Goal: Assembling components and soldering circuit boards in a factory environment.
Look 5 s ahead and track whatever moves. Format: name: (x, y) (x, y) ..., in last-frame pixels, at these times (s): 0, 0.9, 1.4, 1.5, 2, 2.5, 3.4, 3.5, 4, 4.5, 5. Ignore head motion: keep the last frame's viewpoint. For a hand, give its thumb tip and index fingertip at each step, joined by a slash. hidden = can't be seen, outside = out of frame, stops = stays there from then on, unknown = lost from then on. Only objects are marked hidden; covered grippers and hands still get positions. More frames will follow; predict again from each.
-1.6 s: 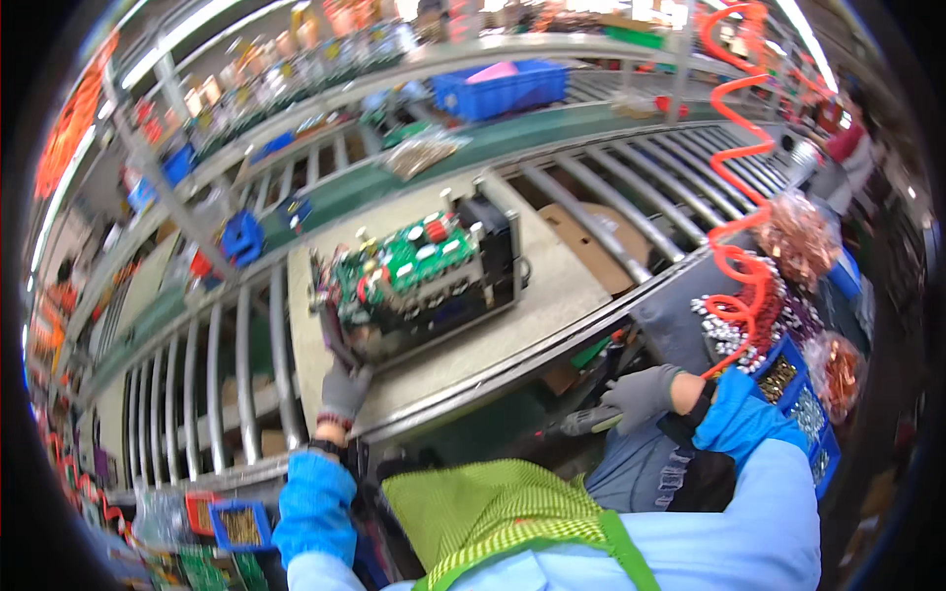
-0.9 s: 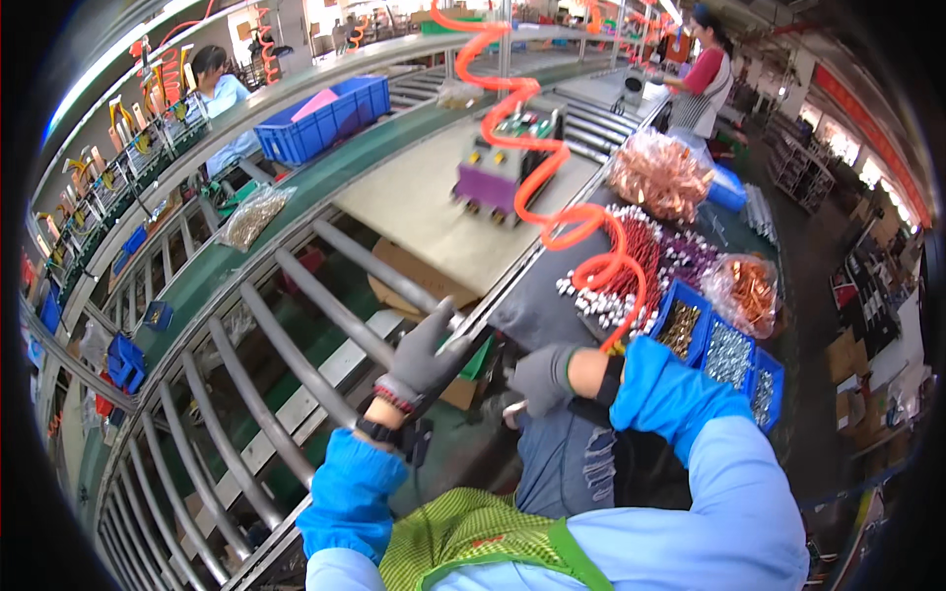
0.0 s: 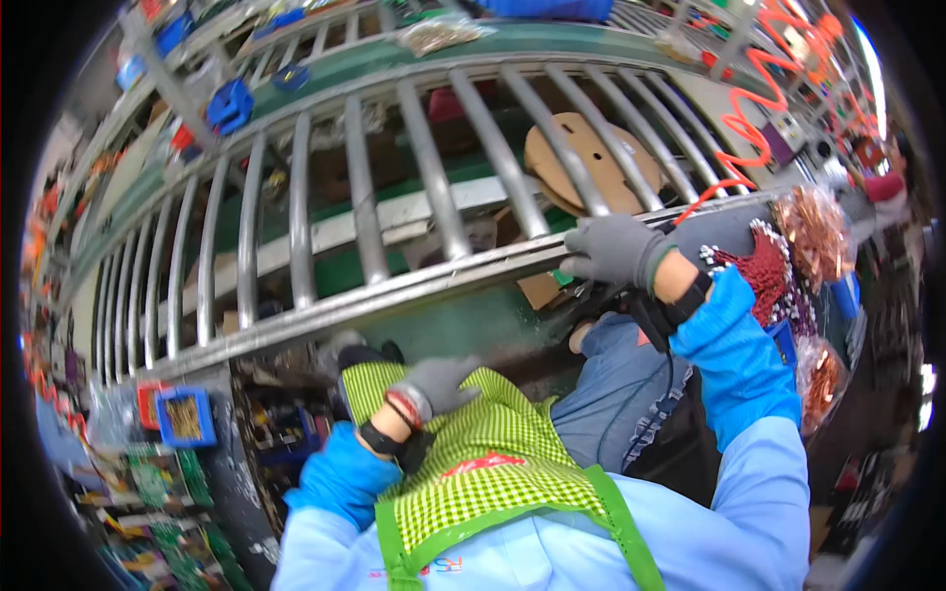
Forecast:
black pneumatic screwdriver: (639, 236) (607, 272) (607, 272) (607, 272) (607, 272) (607, 272) (607, 272) hidden hidden hidden hidden
row of four green circuit board modules: (174, 517) (174, 517) (174, 517) (174, 517) (174, 517) (174, 517) (174, 517) (174, 517) (174, 517) (174, 517) (209, 561)
left hand: (479, 387)/(477, 358) (388, 474)/(335, 444) (459, 354)/(465, 343) (473, 368)/(473, 358) (466, 374)/(467, 374) (469, 375)/(469, 370) (446, 353)/(451, 340) (435, 353)/(440, 341) (289, 404)/(298, 390) outside outside
right hand: (573, 271)/(584, 254) (565, 343)/(571, 333) (574, 352)/(569, 347) (573, 352)/(566, 346) (574, 341)/(568, 338) (564, 334)/(565, 331) (471, 367)/(472, 358) (417, 355)/(419, 344) (200, 331)/(212, 331) (142, 420)/(154, 422) (151, 459)/(170, 456)

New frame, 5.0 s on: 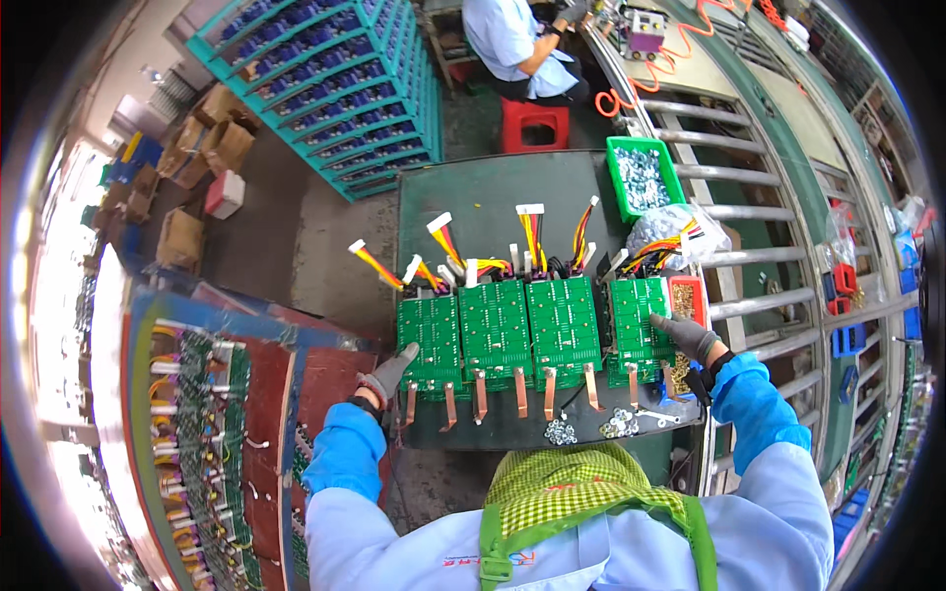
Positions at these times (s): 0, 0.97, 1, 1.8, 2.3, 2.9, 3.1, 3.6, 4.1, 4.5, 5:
row of four green circuit board modules: (532, 328) (521, 319) (518, 311) (509, 198) (529, 179) stops
pair of green circuit board modules: (214, 377) (214, 377) (214, 377) (214, 377) (214, 377) (214, 377) (214, 377) (214, 377) (214, 377) (249, 381) (240, 373)
left hand: (414, 344)/(428, 348) (417, 328)/(430, 329) (415, 319)/(428, 320) (408, 215)/(411, 217) (402, 393)/(387, 363) (369, 513)/(371, 501) (367, 539)/(372, 530) (343, 583)/(338, 573) (255, 466)/(260, 454) (211, 437)/(213, 422) (222, 423)/(224, 409)
right hand: (653, 316)/(644, 321) (624, 300)/(619, 301) (621, 293)/(616, 293) (610, 171)/(621, 161) (611, 311)/(599, 280) (470, 429)/(449, 403) (413, 470)/(407, 453) (335, 515)/(332, 510) (253, 349)/(256, 350) (232, 334)/(234, 331) (237, 345)/(249, 357)

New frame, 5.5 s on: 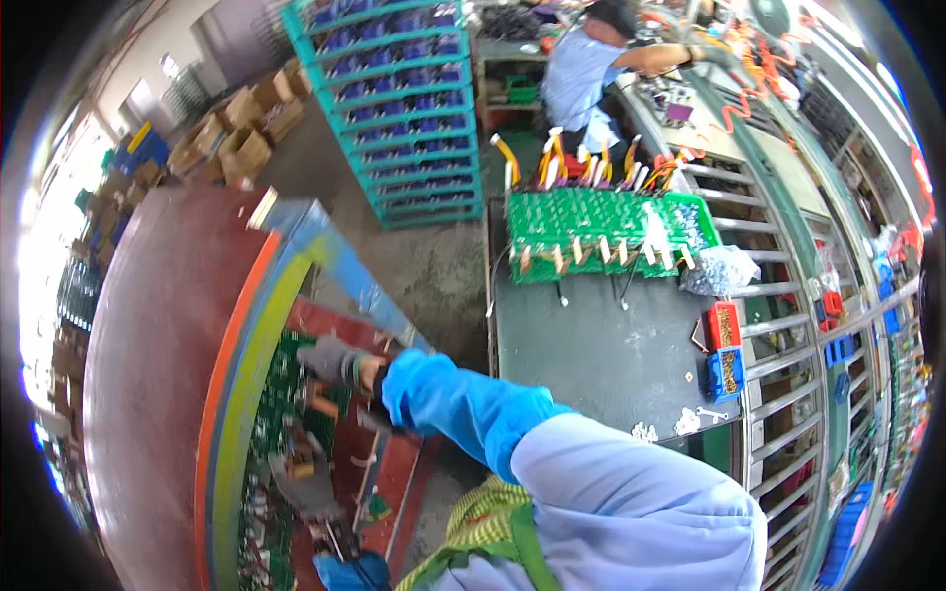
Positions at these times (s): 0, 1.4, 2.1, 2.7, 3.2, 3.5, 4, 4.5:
pair of green circuit board modules: (291, 402) (345, 429) (407, 467) (652, 336) (666, 323) (664, 316) (605, 430) (605, 430)
left hand: (270, 458)/(287, 456) (309, 483)/(309, 467) (372, 530)/(376, 508) (612, 360)/(599, 344) (641, 334)/(622, 316) (638, 343)/(609, 329) (434, 500)/(423, 489) (307, 505)/(298, 504)
right hand: (299, 373)/(307, 366) (340, 367)/(330, 375) (466, 440)/(435, 405) (701, 339)/(678, 326) (702, 326)/(685, 321) (706, 325)/(695, 318) (668, 352)/(637, 339) (313, 419)/(310, 411)

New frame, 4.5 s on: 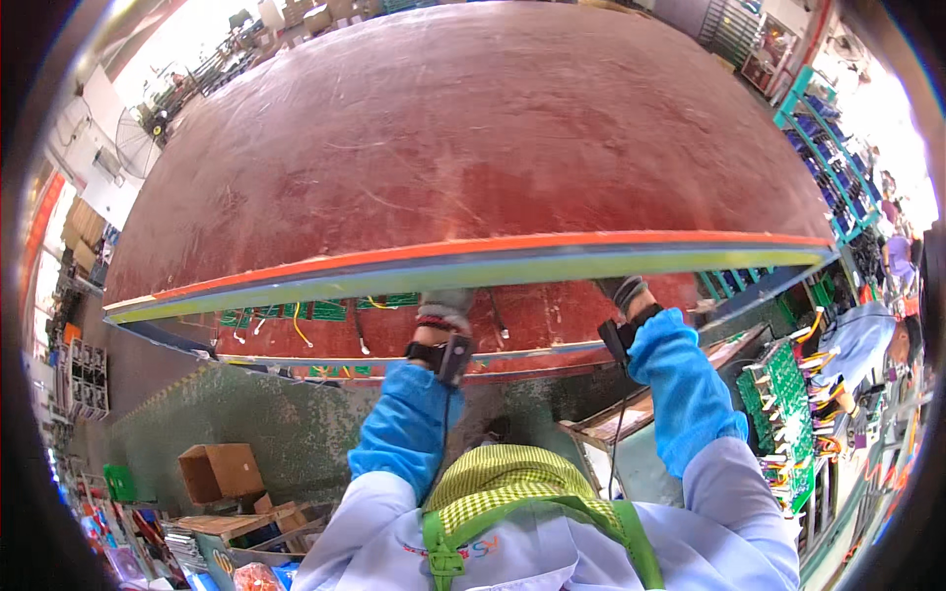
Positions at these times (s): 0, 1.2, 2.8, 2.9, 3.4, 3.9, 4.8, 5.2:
pair of green circuit board modules: hidden (532, 322) (624, 391) stops
left hand: (478, 276)/(472, 266) (457, 291)/(473, 290) (584, 358)/(597, 360) (585, 356)/(595, 362) (589, 353)/(598, 359) (579, 326)/(586, 328) (567, 416)/(589, 384) outside
right hand: (583, 253)/(579, 247) (586, 297)/(576, 284) (633, 430)/(644, 439) (627, 435)/(648, 439) (580, 548)/(587, 534) outside outside outside

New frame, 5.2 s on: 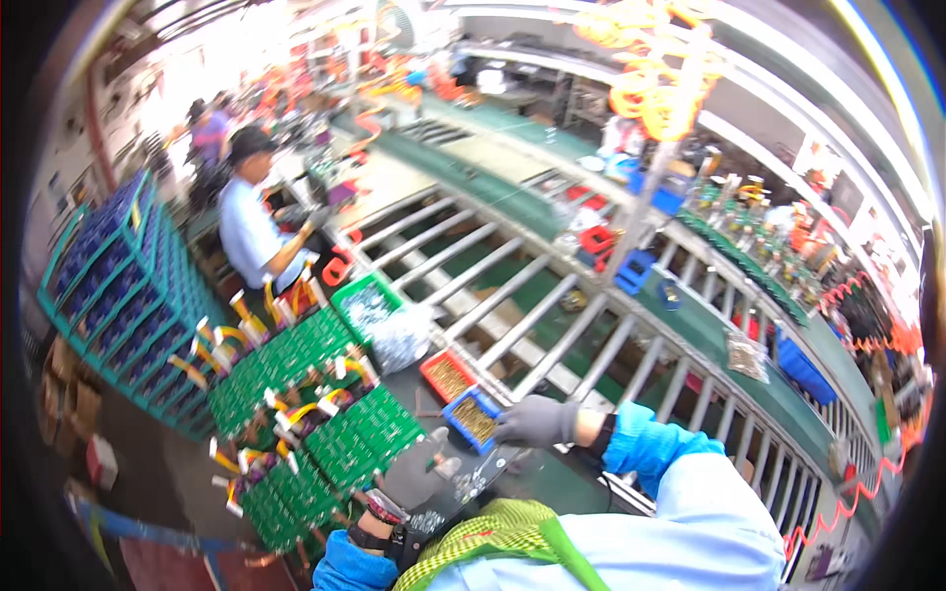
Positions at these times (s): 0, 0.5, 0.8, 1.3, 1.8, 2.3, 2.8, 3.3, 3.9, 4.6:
pneumatic screwdriver with green and black grip: hidden hidden hidden (640, 151) (649, 143) (481, 282) (412, 385) (421, 397) (431, 399) (430, 399)
left hand: (454, 466)/(448, 439) (471, 437)/(478, 425) (440, 449)/(442, 440) (470, 465)/(465, 462) (458, 495)/(453, 494) (460, 501)/(458, 495) (440, 470)/(445, 465) (431, 452)/(433, 440) stops
right hand: (511, 446)/(501, 440) (594, 218)/(592, 197) (631, 143)/(644, 136) (633, 131)/(641, 128) (626, 110)/(627, 109) (479, 323)/(462, 309) (405, 422)/(392, 400) (413, 429)/(399, 410) (419, 433)/(404, 415) (414, 434)/(403, 419)

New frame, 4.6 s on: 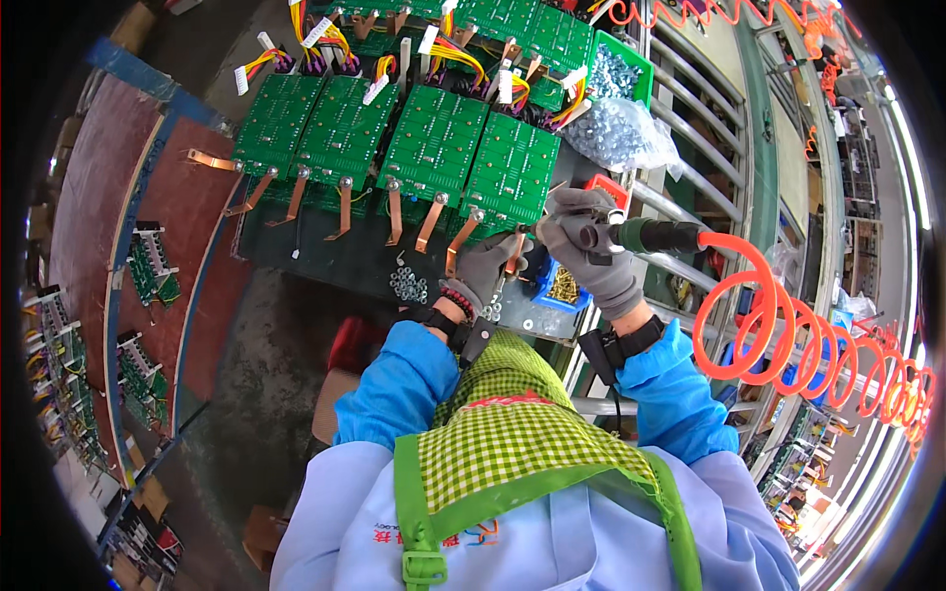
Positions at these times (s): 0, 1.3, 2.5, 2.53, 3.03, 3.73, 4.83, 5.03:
pneumatic screwdriver with green and black grip: (612, 235) (578, 217) (556, 205) (556, 206) (554, 187) (517, 185) (508, 157) (468, 158)
small silver wrench: (506, 269) (457, 261) (467, 259) (468, 260) (456, 270) (439, 247) (435, 253) (425, 240)
left hand: (514, 238)/(527, 241) (452, 237)/(466, 231) (470, 223)/(487, 231) (470, 223)/(488, 231) (466, 236)/(481, 235) (441, 212)/(459, 221) (440, 217)/(460, 211) (429, 231)/(442, 227)
right hand: (546, 233)/(559, 206) (506, 221)/(520, 186) (489, 217)/(502, 183) (490, 217)/(502, 184) (474, 206)/(488, 163) (448, 196)/(461, 162) (436, 181)/(452, 144) (398, 180)/(413, 139)

